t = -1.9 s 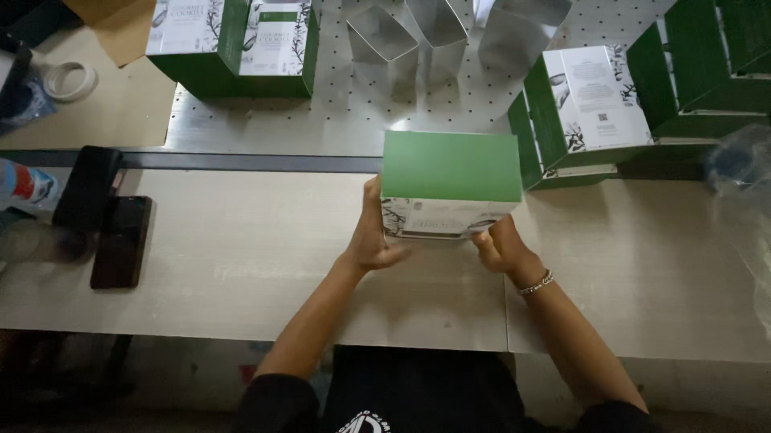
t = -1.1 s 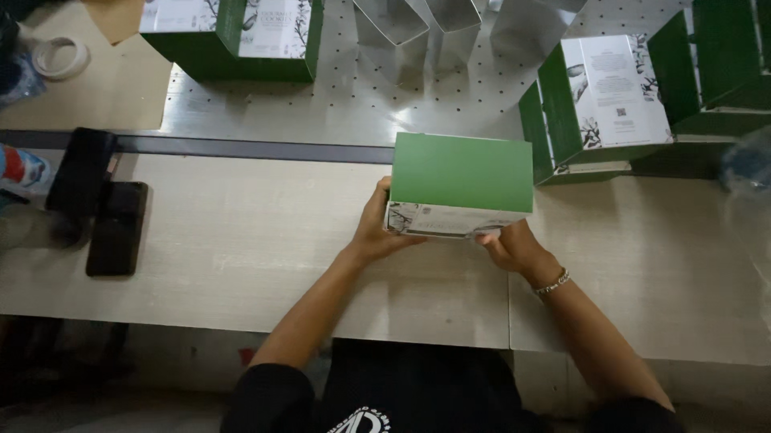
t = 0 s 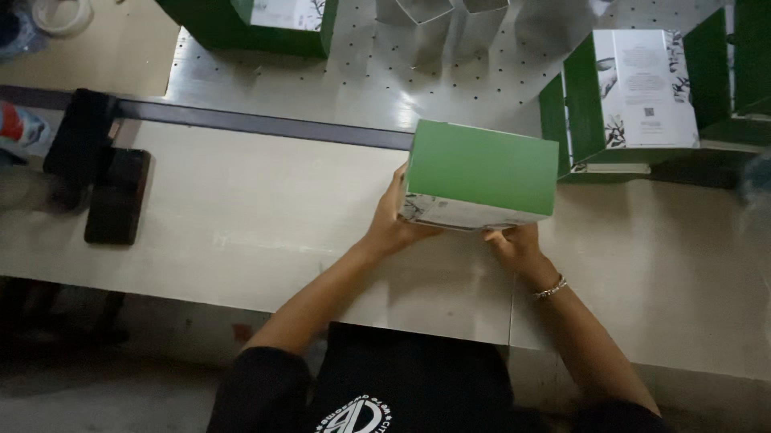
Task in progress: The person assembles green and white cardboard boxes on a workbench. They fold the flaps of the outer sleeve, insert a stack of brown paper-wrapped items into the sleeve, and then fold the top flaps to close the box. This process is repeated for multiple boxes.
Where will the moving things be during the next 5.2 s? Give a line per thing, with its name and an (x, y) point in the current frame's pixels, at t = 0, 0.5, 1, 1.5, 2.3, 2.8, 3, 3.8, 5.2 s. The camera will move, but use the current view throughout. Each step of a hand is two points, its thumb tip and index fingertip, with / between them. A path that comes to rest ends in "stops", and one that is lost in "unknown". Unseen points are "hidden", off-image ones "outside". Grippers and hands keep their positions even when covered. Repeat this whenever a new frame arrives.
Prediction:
green and white box: (479, 177) (483, 170) (483, 162) (484, 169) (500, 158) (501, 159) (503, 156) (505, 158) (502, 172)
left hand: (443, 235)/(418, 165) (448, 256)/(418, 158) (449, 252)/(421, 164) (409, 228)/(428, 178) (466, 256)/(432, 193) (458, 254)/(432, 196) (461, 253)/(432, 193) (457, 247)/(427, 175) (432, 228)/(450, 176)
right hand: (485, 237)/(488, 233) (480, 236)/(495, 197) (485, 229)/(488, 213) (476, 237)/(481, 209) (509, 239)/(481, 220) (485, 239)/(472, 223) (488, 238)/(481, 225) (518, 186)/(525, 153) (504, 216)/(489, 202)

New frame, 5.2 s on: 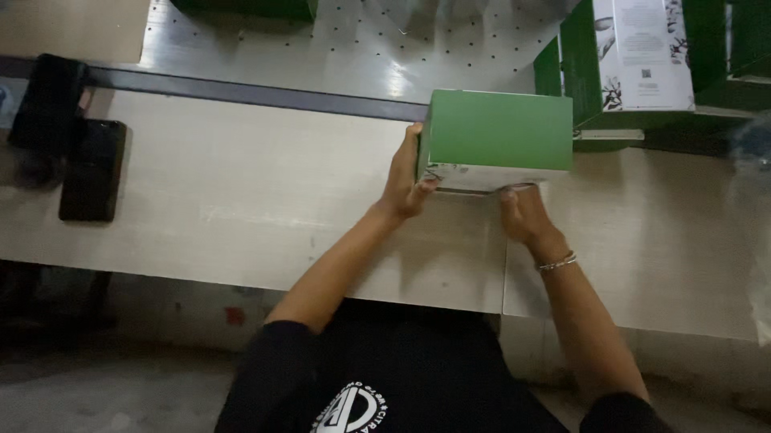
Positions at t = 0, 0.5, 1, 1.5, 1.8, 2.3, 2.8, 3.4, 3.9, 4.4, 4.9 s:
green and white box: (496, 140) (500, 139) (499, 146) (489, 145) (492, 167) (487, 168) (479, 167) (486, 165) (465, 151) (450, 147) (424, 140)
left hand: (426, 196)/(444, 144) (465, 134)/(492, 118) (465, 136)/(490, 110) (462, 192)/(470, 130) (456, 195)/(481, 176) (458, 216)/(474, 188) (439, 145)/(449, 141) (435, 275)/(479, 202) (459, 196)/(453, 163) (441, 205)/(413, 90) (454, 201)/(412, 102)
right hand: (498, 186)/(482, 172) (567, 149)/(516, 135) (572, 161)/(525, 126) (492, 199)/(508, 122) (514, 228)/(513, 179) (497, 218)/(505, 203) (539, 271)/(504, 228) (578, 216)/(511, 155) (481, 219)/(472, 202) (473, 230)/(462, 195) (449, 230)/(420, 139)

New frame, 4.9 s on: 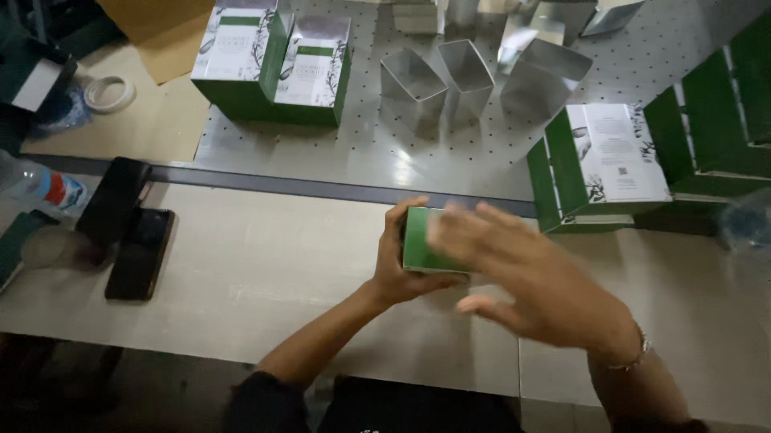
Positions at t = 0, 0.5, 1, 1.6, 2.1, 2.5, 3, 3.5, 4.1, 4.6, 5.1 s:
green and white box: (434, 241) (429, 251) (471, 239) (442, 224) (438, 229) (433, 230) (430, 225) (426, 222) (411, 215) (446, 211) (442, 213)
left hand: (462, 290)/(422, 208) (394, 282)/(397, 170) (433, 285)/(417, 179) (419, 255)/(431, 190) (433, 316)/(417, 199) (373, 310)/(375, 175) (400, 227)/(414, 205) (394, 258)/(416, 222) (368, 289)/(395, 190) (415, 256)/(386, 201) (391, 219)/(427, 130)
right hand: (459, 319)/(431, 245) (400, 311)/(383, 187) (507, 211)/(524, 135) (518, 236)/(486, 208) (501, 243)/(468, 231) (527, 281)/(521, 174) (486, 232)/(443, 219) (459, 249)/(453, 227) (420, 260)/(420, 180) (508, 230)/(487, 178) (534, 225)/(514, 126)

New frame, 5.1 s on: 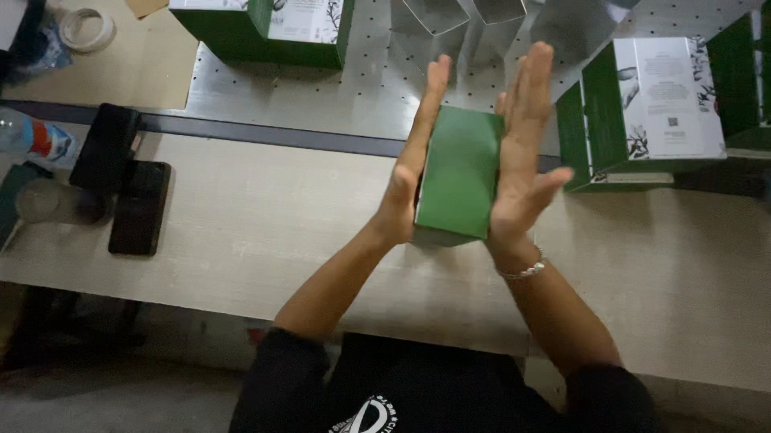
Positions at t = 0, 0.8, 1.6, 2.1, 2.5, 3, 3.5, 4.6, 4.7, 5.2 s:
green and white box: (458, 176) (451, 189) (461, 181) (460, 196) (462, 197) (463, 194) (446, 189) (461, 194) (462, 192) (468, 194)
left hand: (396, 184)/(442, 71) (380, 250)/(398, 176) (440, 241)/(423, 171) (420, 253)/(421, 198) (412, 257)/(412, 199) (413, 263)/(418, 199) (410, 243)/(429, 189) (426, 253)/(416, 199) (425, 254)/(418, 196) (400, 263)/(404, 157)
right hand: (571, 191)/(553, 64) (471, 215)/(487, 194) (472, 212)/(462, 177) (456, 252)/(458, 206) (467, 252)/(471, 207) (468, 257)/(475, 213) (522, 239)/(508, 165) (453, 250)/(461, 204) (452, 250)/(458, 208) (535, 216)/(527, 151)

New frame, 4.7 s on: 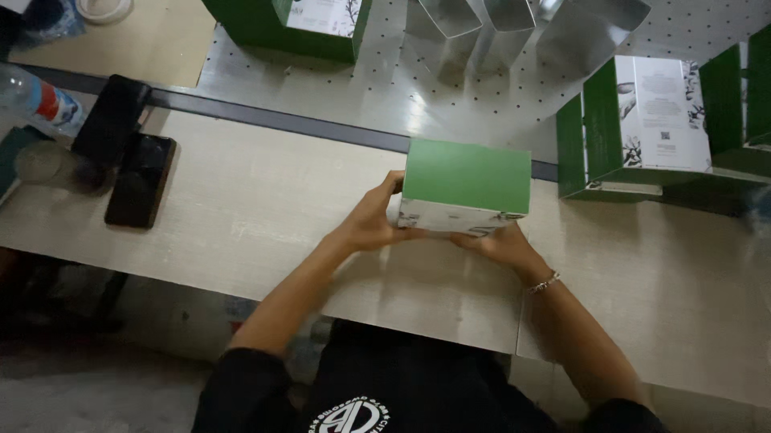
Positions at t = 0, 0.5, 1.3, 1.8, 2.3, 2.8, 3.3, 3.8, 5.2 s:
green and white box: (465, 186) (473, 185) (473, 183) (499, 151) (746, 88) (510, 208) (522, 197) (511, 186) (499, 235)
silver box liner: hidden hidden hidden hidden (593, 188) (502, 269) (525, 251) (512, 249) (522, 154)
taped brown cardboard block: hidden hidden hidden (451, 243) (415, 186) (331, 165) stops
left hand: (425, 244)/(423, 186) (406, 241)/(415, 143) (393, 181)/(418, 139) (430, 229)/(423, 126) (412, 229)/(381, 180) (379, 297)/(295, 227) (490, 247)/(479, 174) (467, 222)/(455, 173) (503, 250)/(455, 147)
right hand: (450, 243)/(459, 203) (535, 211)/(531, 152) (488, 213)/(472, 181) (493, 219)/(529, 180) (737, 181)/(701, 136) (555, 215)/(515, 215) (549, 255)/(570, 203) (561, 227)/(550, 185) (518, 244)/(545, 216)

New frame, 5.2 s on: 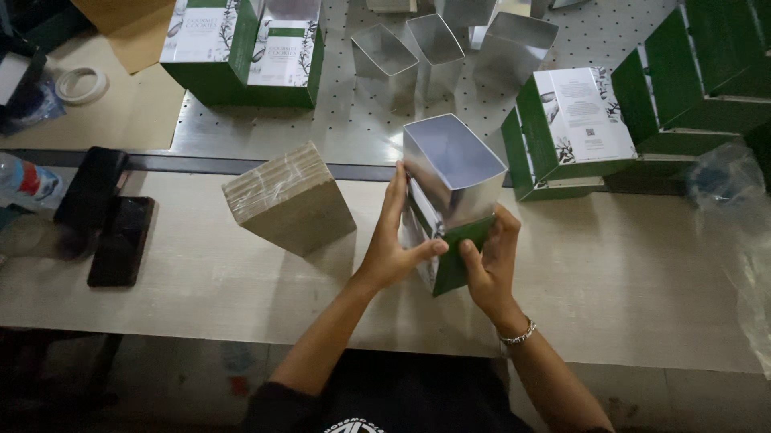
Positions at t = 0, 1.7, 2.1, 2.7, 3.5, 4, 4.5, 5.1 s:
green and white box: (448, 241) (407, 215) (439, 176) (279, 12) (248, 25) (283, 44) stops
silver box liner: (454, 166) (400, 115) (446, 79) outside outside outside stops
taped brown cardboard block: (289, 198) (289, 198) (289, 198) (302, 209) (314, 212) (310, 214) (419, 200) (425, 200)
green and white box: (576, 123) (576, 123) (576, 123) (576, 123) (576, 123) (576, 123) (582, 130) (507, 267)
left hand: (451, 252)/(399, 168) (453, 214)/(466, 187) (422, 218)/(432, 202) (367, 285)/(366, 270) (362, 290)/(362, 278) (315, 270)/(311, 250) (410, 247)/(395, 224) (494, 309)/(456, 225)
right hand: (467, 246)/(486, 218) (469, 276)/(479, 193) (478, 225)/(470, 177) (320, 33)/(328, 35) (285, 45)/(287, 25) (407, 180)/(407, 159) (560, 183)/(608, 145) (557, 290)/(530, 274)

